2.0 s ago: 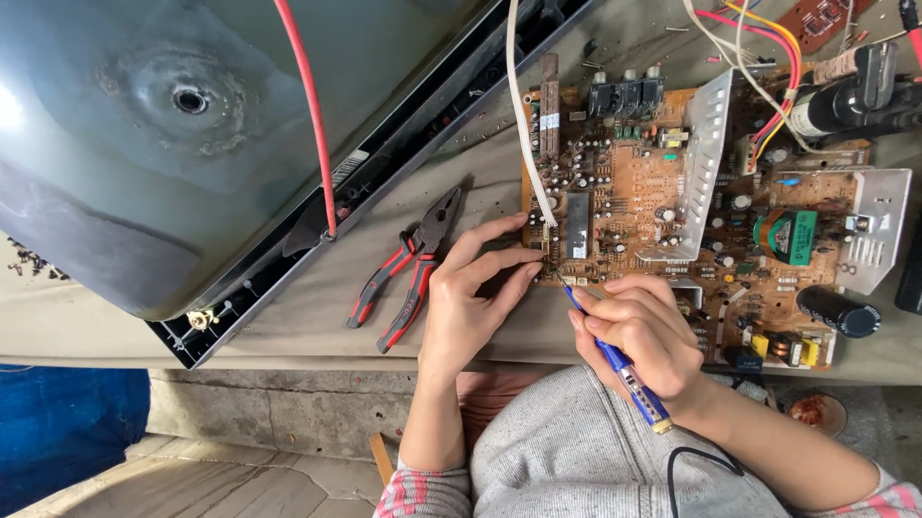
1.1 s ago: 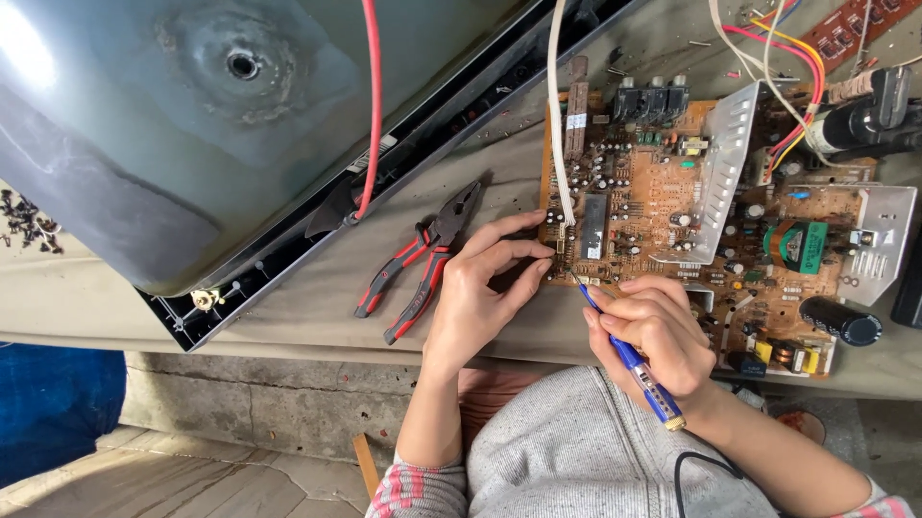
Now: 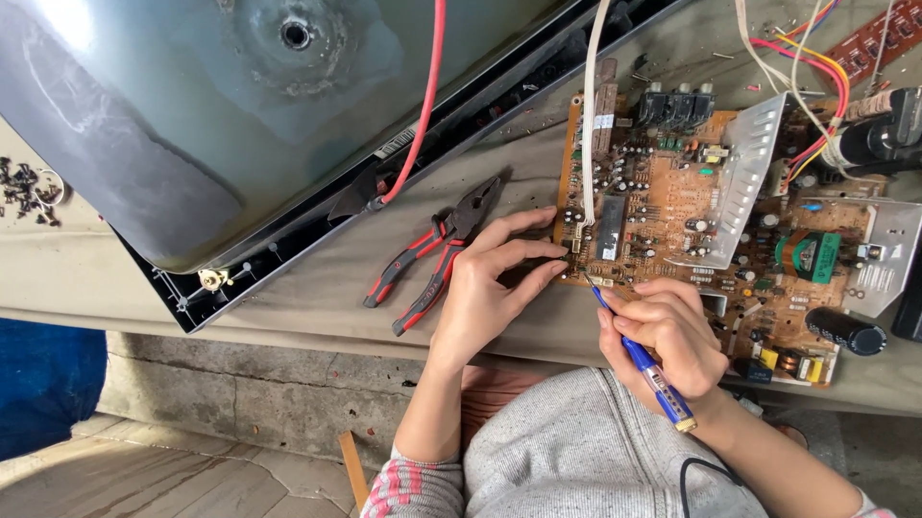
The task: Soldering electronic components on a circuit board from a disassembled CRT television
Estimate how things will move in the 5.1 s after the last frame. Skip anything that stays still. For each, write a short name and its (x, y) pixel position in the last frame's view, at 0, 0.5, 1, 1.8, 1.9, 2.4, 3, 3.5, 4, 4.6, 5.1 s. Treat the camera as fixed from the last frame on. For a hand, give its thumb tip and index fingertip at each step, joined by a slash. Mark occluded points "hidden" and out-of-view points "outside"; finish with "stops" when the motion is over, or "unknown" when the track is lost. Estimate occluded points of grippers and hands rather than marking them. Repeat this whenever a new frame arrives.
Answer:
blue pen-shaped tester screwdriver: (643, 358) (636, 356) (647, 354) (666, 364) (666, 362) (656, 348) (658, 347) (655, 343) (655, 343) (656, 353) (656, 353)
left hand: (559, 262)/(564, 246) (555, 262)/(560, 246) (583, 270)/(589, 261) (587, 286)/(590, 275) (586, 310)/(591, 298) (581, 326)/(580, 302) (583, 315)/(582, 289) (582, 312)/(581, 289) (579, 305)/(582, 284) (600, 276)/(595, 270) (593, 266)/(588, 267)
right hand: (599, 308)/(616, 327) (595, 305)/(608, 324) (609, 305)/(621, 321) (627, 315)/(634, 330) (630, 314)/(635, 331) (615, 301)/(628, 322) (621, 301)/(630, 326) (620, 295)/(629, 323) (619, 294)/(632, 325) (624, 306)/(627, 328) (625, 301)/(629, 326)

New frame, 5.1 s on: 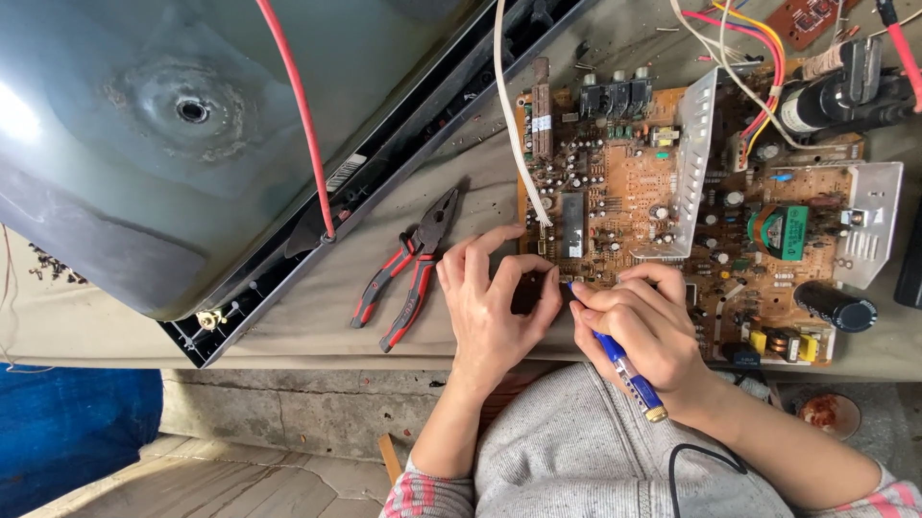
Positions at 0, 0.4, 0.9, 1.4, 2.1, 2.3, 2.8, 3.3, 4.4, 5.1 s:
blue pen-shaped tester screwdriver: (612, 351) (609, 351) (608, 351) (608, 351) (594, 344) (594, 336) (597, 325) (602, 326) (604, 328) (593, 334)
left hand: (549, 267)/(542, 269) (548, 268)/(541, 270) (544, 268)/(540, 271) (538, 288)/(534, 275) (465, 275)/(479, 265) (466, 274)/(478, 264) (462, 273)/(477, 262) (496, 286)/(514, 264) (511, 280)/(525, 258) (467, 275)/(468, 225)
right hand: (578, 300)/(584, 326) (576, 298)/(585, 327) (578, 298)/(587, 327) (574, 298)/(580, 327) (550, 303)/(568, 317) (547, 300)/(568, 307) (549, 288)/(568, 305) (555, 293)/(573, 309) (558, 295)/(577, 305) (547, 295)/(562, 302)

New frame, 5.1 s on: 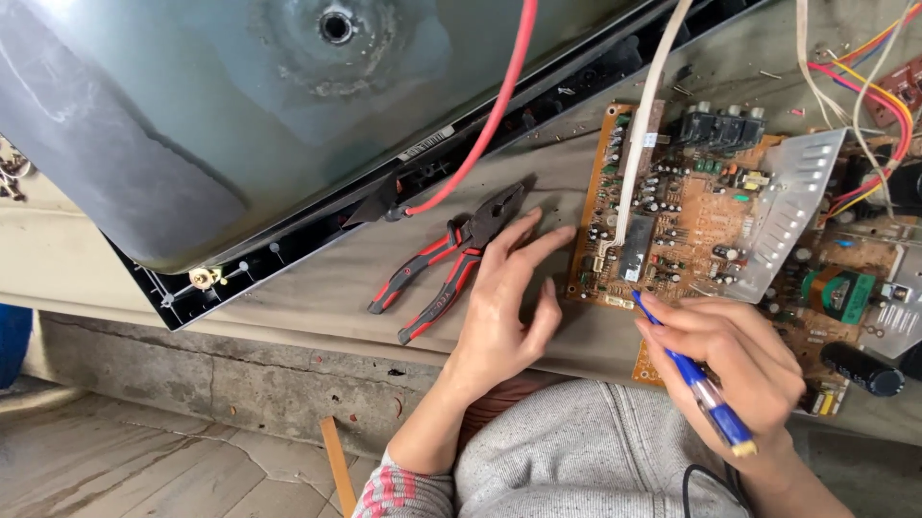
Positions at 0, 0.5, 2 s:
blue pen-shaped tester screwdriver: (690, 373) (667, 352) (657, 350)
left hand: (543, 284)/(563, 232) (558, 297)/(568, 228) (528, 285)/(544, 228)
right hand: (636, 322)/(657, 332) (619, 304)/(639, 319) (615, 294)/(635, 322)

